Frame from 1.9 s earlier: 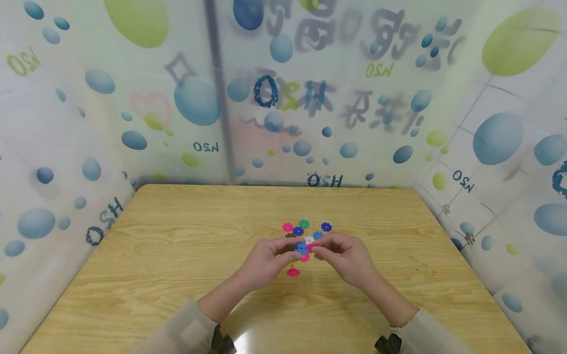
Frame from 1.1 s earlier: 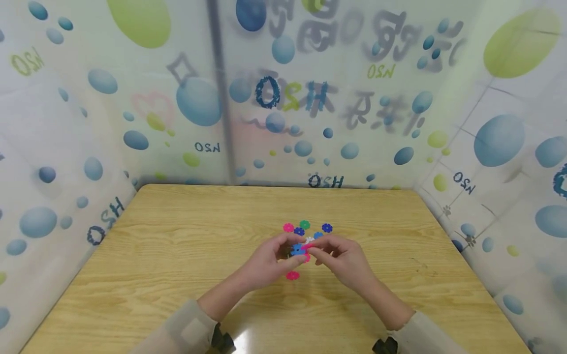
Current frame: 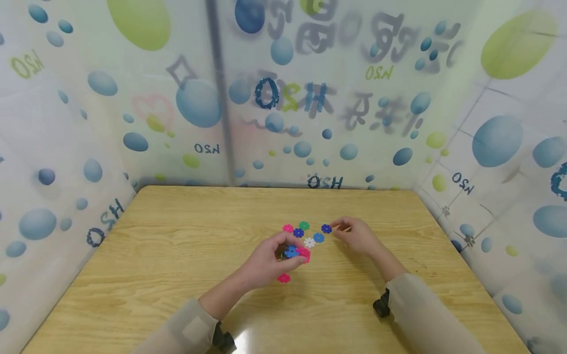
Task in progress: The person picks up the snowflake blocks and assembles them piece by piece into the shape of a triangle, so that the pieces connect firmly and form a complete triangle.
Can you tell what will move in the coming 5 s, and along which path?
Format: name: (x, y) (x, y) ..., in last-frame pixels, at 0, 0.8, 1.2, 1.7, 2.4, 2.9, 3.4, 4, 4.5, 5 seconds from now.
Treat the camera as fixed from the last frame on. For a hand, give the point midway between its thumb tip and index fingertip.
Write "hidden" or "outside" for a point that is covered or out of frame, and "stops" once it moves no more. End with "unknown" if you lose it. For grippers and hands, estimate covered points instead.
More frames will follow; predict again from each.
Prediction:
dark blue snowflake block: (326, 229) (334, 234) (326, 239) (318, 254) (313, 255) (311, 256) (308, 255) stops
right hand: (328, 229) (333, 234) (326, 237) (316, 252) (311, 255) (309, 256) (307, 254) (320, 235) (316, 235) (314, 237)

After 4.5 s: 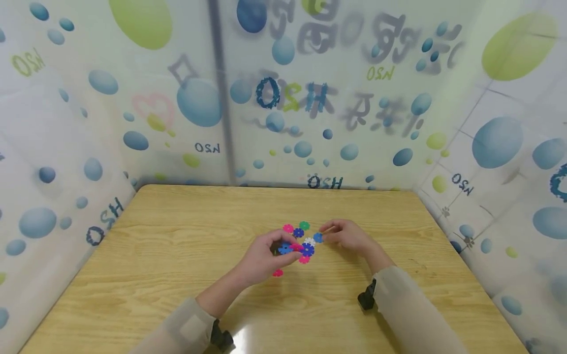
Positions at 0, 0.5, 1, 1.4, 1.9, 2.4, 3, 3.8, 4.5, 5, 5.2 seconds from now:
light blue snowflake block: (318, 238) (318, 237) (319, 237) (324, 238) (329, 241) (323, 247) (318, 247) (317, 245) stops
right hand: (316, 235) (314, 237) (315, 238) (320, 238) (327, 239) (320, 246) (316, 248) stops

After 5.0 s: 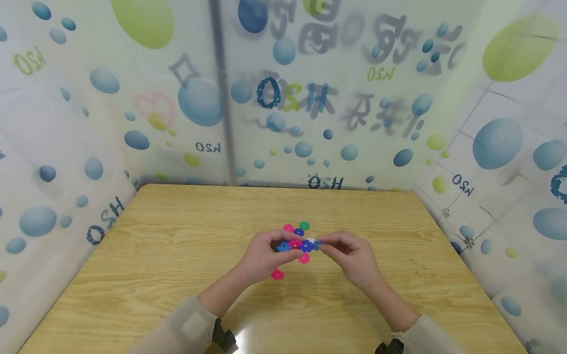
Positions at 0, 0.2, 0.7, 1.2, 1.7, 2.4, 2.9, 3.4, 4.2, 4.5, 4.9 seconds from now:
white snowflake block: (310, 240) (310, 240) (310, 240) (310, 240) hidden hidden (312, 240) (322, 242) stops
right hand: (316, 244) (315, 245) (313, 244) (311, 245) (319, 230) (306, 238) (308, 242) (318, 241) (326, 240) (324, 241) (323, 244)

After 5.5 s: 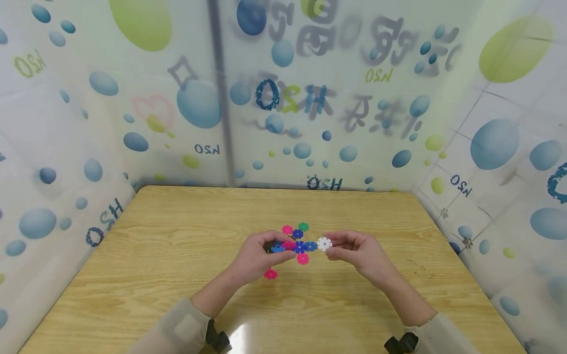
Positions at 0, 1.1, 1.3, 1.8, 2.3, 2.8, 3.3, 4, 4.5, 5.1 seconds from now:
dark blue snowflake block: (300, 248) (300, 247) (300, 247) (300, 246) (300, 246) (299, 246) (300, 243) (299, 246) (301, 242) (294, 220)
light blue snowflake block: (311, 247) (310, 246) (310, 246) (311, 245) (310, 245) (309, 245) (310, 243) (309, 245) (311, 241) (303, 216)
white snowflake block: (324, 244) (322, 246) (322, 246) (323, 245) (321, 245) (320, 246) (320, 244) (319, 245) (320, 241) (315, 212)
left hand: (290, 250) (290, 249) (291, 250) (291, 249) (290, 248) (291, 249) (291, 246) (292, 248) (292, 244) (280, 223)
right hand: (322, 244) (319, 246) (319, 246) (318, 245) (318, 246) (318, 246) (317, 245) (315, 245) (317, 240) (289, 266)

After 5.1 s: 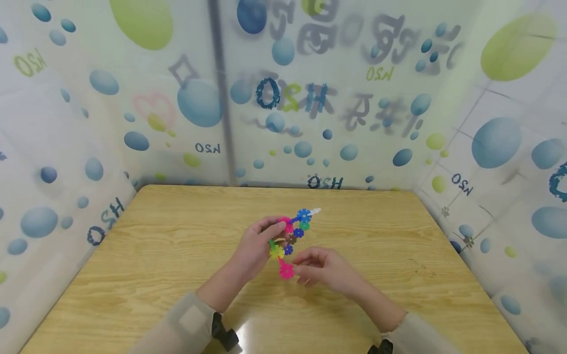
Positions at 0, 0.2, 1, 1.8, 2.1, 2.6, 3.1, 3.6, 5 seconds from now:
multicolored snowflake block assembly: (282, 242) (281, 241) (287, 226) (282, 221) (281, 221) (284, 220) (286, 221) stops
dark blue snowflake block: (295, 219) (297, 218) (305, 202) (300, 198) (301, 199) (307, 199) (310, 200) (312, 204) (311, 207)
light blue snowflake block: (304, 215) (306, 214) (315, 200) (310, 196) (311, 197) (316, 198) (320, 198) (321, 203) (322, 207)
white snowflake block: (315, 211) (318, 210) (327, 197) (320, 193) (322, 194) (328, 196) (332, 197) (333, 202) (334, 207)
pink snowflake block: hidden hidden hidden (304, 257) (308, 260) (307, 245) (300, 244) stops
left hand: (281, 222) (279, 219) (281, 229) (274, 224) (273, 224) (278, 227) (281, 232) stops
right hand: (290, 265) (284, 268) (290, 249) (298, 258) (303, 261) (303, 246) (298, 244) (297, 249) (295, 250)

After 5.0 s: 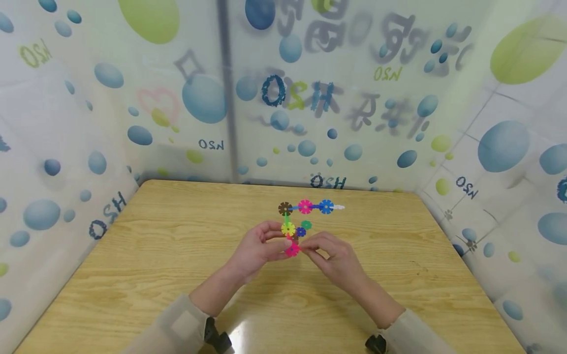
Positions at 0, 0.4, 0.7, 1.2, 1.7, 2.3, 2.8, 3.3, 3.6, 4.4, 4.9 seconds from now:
green snowflake block: (307, 225) (307, 225) (307, 225) (307, 225) (307, 225) (306, 224) (313, 227) (321, 233) (326, 235) (316, 248) (315, 249)
right hand: (298, 249) (307, 241) (311, 236) (308, 227) (305, 224) (301, 223) (306, 227) (317, 232) (321, 234) (311, 243) (309, 244)

